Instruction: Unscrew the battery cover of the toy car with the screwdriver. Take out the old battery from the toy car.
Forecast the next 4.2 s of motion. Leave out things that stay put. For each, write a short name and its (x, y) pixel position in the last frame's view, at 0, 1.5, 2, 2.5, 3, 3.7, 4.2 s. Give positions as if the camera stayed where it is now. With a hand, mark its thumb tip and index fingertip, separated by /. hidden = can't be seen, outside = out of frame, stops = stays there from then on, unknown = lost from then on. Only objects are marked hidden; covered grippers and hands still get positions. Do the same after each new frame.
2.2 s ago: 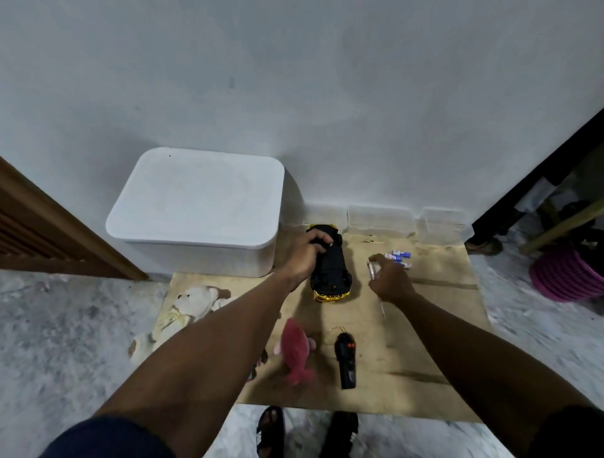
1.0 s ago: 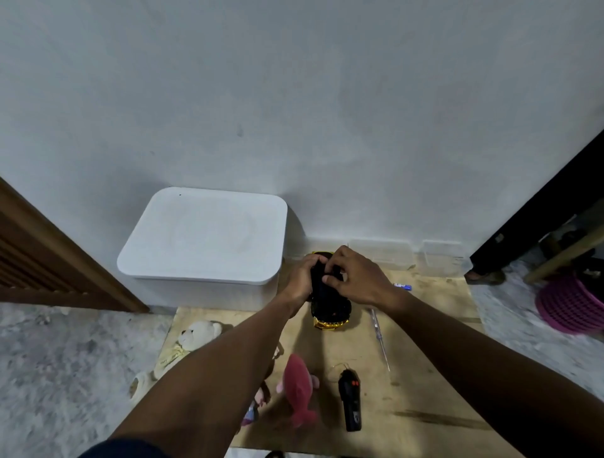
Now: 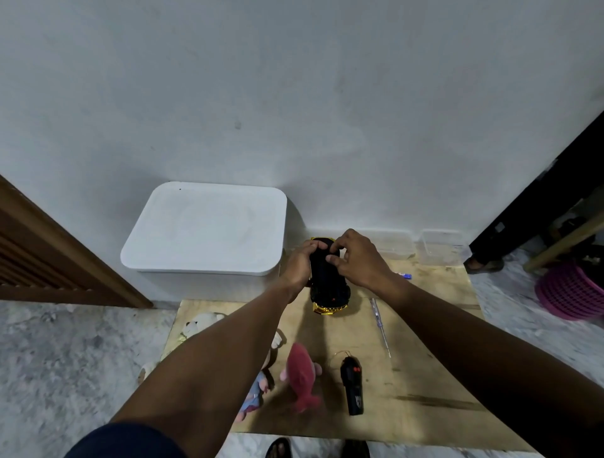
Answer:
black and yellow toy car: (328, 280) (327, 280) (328, 277) (322, 278) (324, 276) (322, 296) (327, 286)
black battery cover: (327, 273) (326, 273) (324, 268) (321, 269) (344, 255) (362, 325) (361, 326)
left hand: (315, 246)/(328, 248) (314, 247)/(330, 249) (315, 246)/(330, 248) (311, 246)/(328, 248) (309, 261)/(323, 247) (307, 283)/(319, 264) (312, 275)/(318, 254)
right hand: (327, 256)/(332, 254) (336, 256)/(328, 258) (335, 262)/(325, 256) (332, 259)/(323, 259) (349, 244)/(344, 246) (369, 322)/(364, 324) (349, 275)/(341, 271)

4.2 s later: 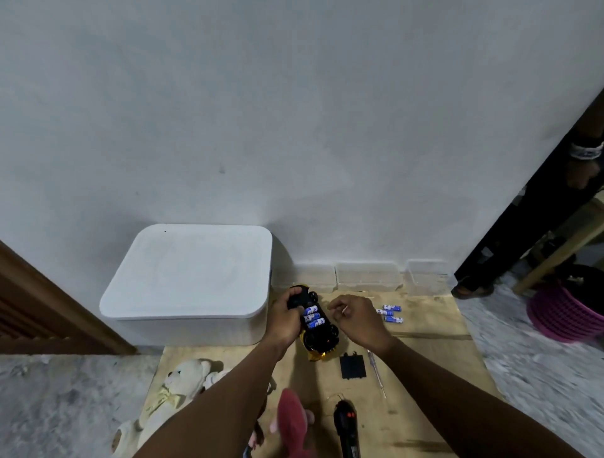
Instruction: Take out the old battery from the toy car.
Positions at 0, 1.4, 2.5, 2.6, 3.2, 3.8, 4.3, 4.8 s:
black and yellow toy car: (315, 324) (315, 298) (322, 298) (323, 300) (325, 309) (329, 316) (329, 315) (329, 302)
blue and white battery: (316, 323) (318, 299) (328, 281) (334, 281) hidden hidden hidden (353, 291)
blue and white battery: (313, 316) (313, 316) (313, 316) (313, 316) (316, 304) (321, 312) (326, 307) (345, 284)
left hand: (299, 313)/(305, 291) (308, 289)/(303, 267) (302, 285)/(305, 265) (302, 287)/(309, 266) (304, 285)/(316, 269) (306, 289)/(320, 273) (307, 291)/(320, 272) (306, 285)/(314, 265)
right hand: (337, 311)/(328, 308) (325, 293)/(325, 296) (334, 270)/(337, 269) (337, 269)/(333, 267) (323, 300)/(313, 292) (322, 305)/(311, 296) (323, 302)/(320, 294) (347, 266)/(335, 266)

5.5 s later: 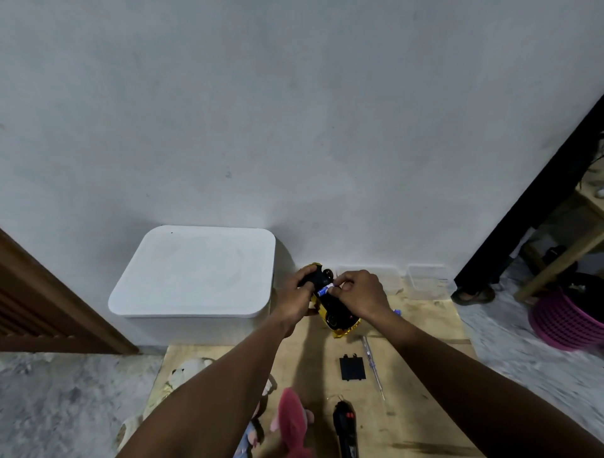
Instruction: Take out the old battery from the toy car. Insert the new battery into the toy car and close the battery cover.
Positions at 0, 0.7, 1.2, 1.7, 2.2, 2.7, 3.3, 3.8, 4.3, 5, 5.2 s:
black and yellow toy car: (332, 303) (332, 299) (333, 302) (319, 332) (316, 347) (307, 341) stops
blue and white battery: (326, 290) (325, 288) (333, 285) (365, 315) hidden hidden hidden hidden hidden hidden hidden
left hand: (312, 285)/(321, 267) (314, 286)/(318, 263) (318, 289)/(319, 267) (311, 326)/(309, 305) (305, 334)/(302, 314) (337, 312)/(338, 295) (405, 286)/(408, 280) (428, 289)/(426, 274) (424, 291)/(424, 275) (423, 294)/(426, 271) (437, 282)/(429, 268)
right hand: (330, 288)/(333, 282) (328, 282)/(332, 280) (333, 274)/(342, 272) (350, 287)/(349, 295) (347, 316)/(348, 321) (375, 315)/(376, 321) (436, 291)/(444, 276) (435, 292)/(441, 268) (438, 288)/(439, 268) (452, 298)/(450, 289) (447, 281)/(447, 279)

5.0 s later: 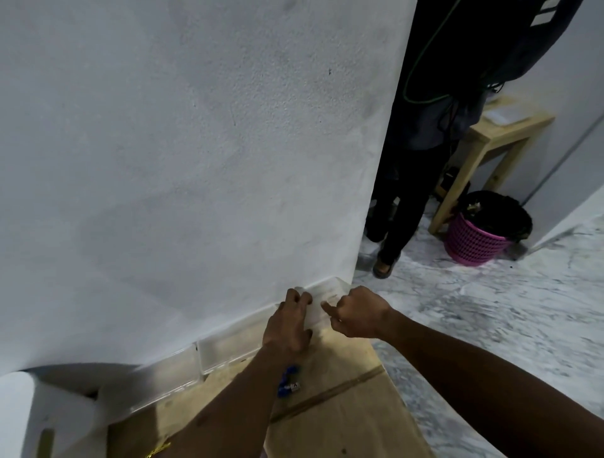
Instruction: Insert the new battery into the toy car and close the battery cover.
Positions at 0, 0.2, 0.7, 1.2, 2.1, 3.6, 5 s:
small clear plastic box with lid: (323, 300) (320, 301) (323, 303) (317, 299) (320, 313) (316, 315) (316, 315)
left hand: (313, 331)/(309, 298) (321, 316)/(309, 296) (306, 295)/(307, 288) (307, 296)/(307, 290) (318, 327)/(310, 309) outside/(146, 451) outside/(141, 456)
right hand: (346, 325)/(342, 312) (332, 309)/(335, 301) (324, 321)/(335, 313) (306, 317)/(312, 314) (327, 334)/(318, 309) (284, 407)/(260, 383) (271, 393)/(276, 385)

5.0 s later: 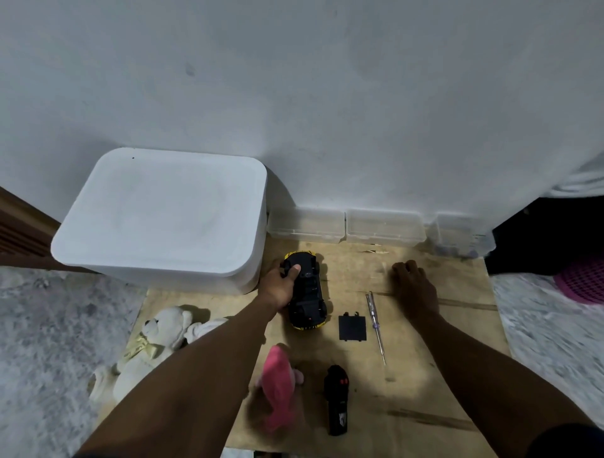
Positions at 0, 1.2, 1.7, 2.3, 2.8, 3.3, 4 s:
black and yellow toy car: (305, 290) (312, 291) (312, 289) (316, 285) (316, 274) (319, 278) (328, 273)
blue and white battery: hidden hidden hidden hidden (394, 271) (379, 281) (380, 253)
blue and white battery: hidden hidden hidden hidden (395, 282) (386, 288) (373, 268)
blue and white battery: hidden hidden hidden hidden (387, 286) (372, 292) hidden
left hand: (299, 263)/(293, 264) (304, 265)/(302, 269) (303, 263)/(301, 266) (308, 258)/(304, 261) (305, 246)/(303, 249) (310, 246)/(307, 249) (316, 240)/(316, 248)
right hand: (393, 277)/(397, 274) (382, 286)/(398, 296) (385, 278)/(394, 289) (416, 244)/(404, 274) (393, 246)/(383, 267) (377, 277)/(376, 275) (375, 243)/(375, 247)

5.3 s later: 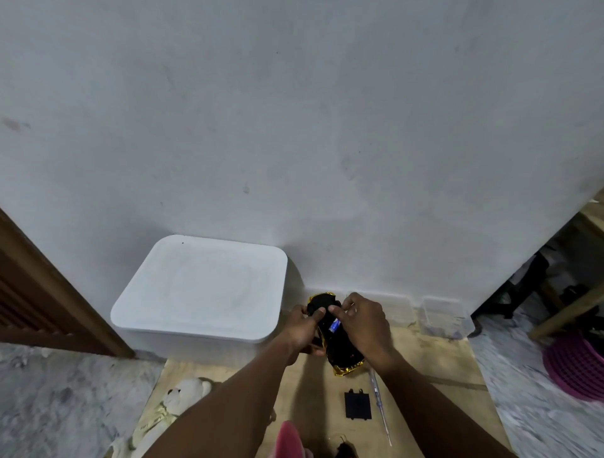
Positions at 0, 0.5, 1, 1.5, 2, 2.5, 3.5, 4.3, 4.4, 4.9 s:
blue and white battery: (335, 325) (332, 329) (325, 318) (326, 317) (332, 319) (333, 314) stops
blue and white battery: hidden hidden hidden hidden hidden (354, 306) hidden (344, 317) (338, 319) (336, 319)
left hand: (323, 308)/(318, 315) (321, 311)/(315, 318) (317, 304)/(312, 310) (319, 303)/(315, 306) (324, 304)/(320, 306) (327, 300)/(324, 305) (330, 297)/(322, 303) (327, 298)/(318, 302) stops
right hand: (332, 304)/(344, 311) (331, 316)/(337, 311) (329, 308)/(337, 310) (332, 310)/(340, 312) (334, 315)/(346, 314) (358, 298)/(351, 297) (338, 321)/(330, 314) (337, 322)/(330, 317) (342, 323)/(331, 313) (352, 313)/(343, 300)

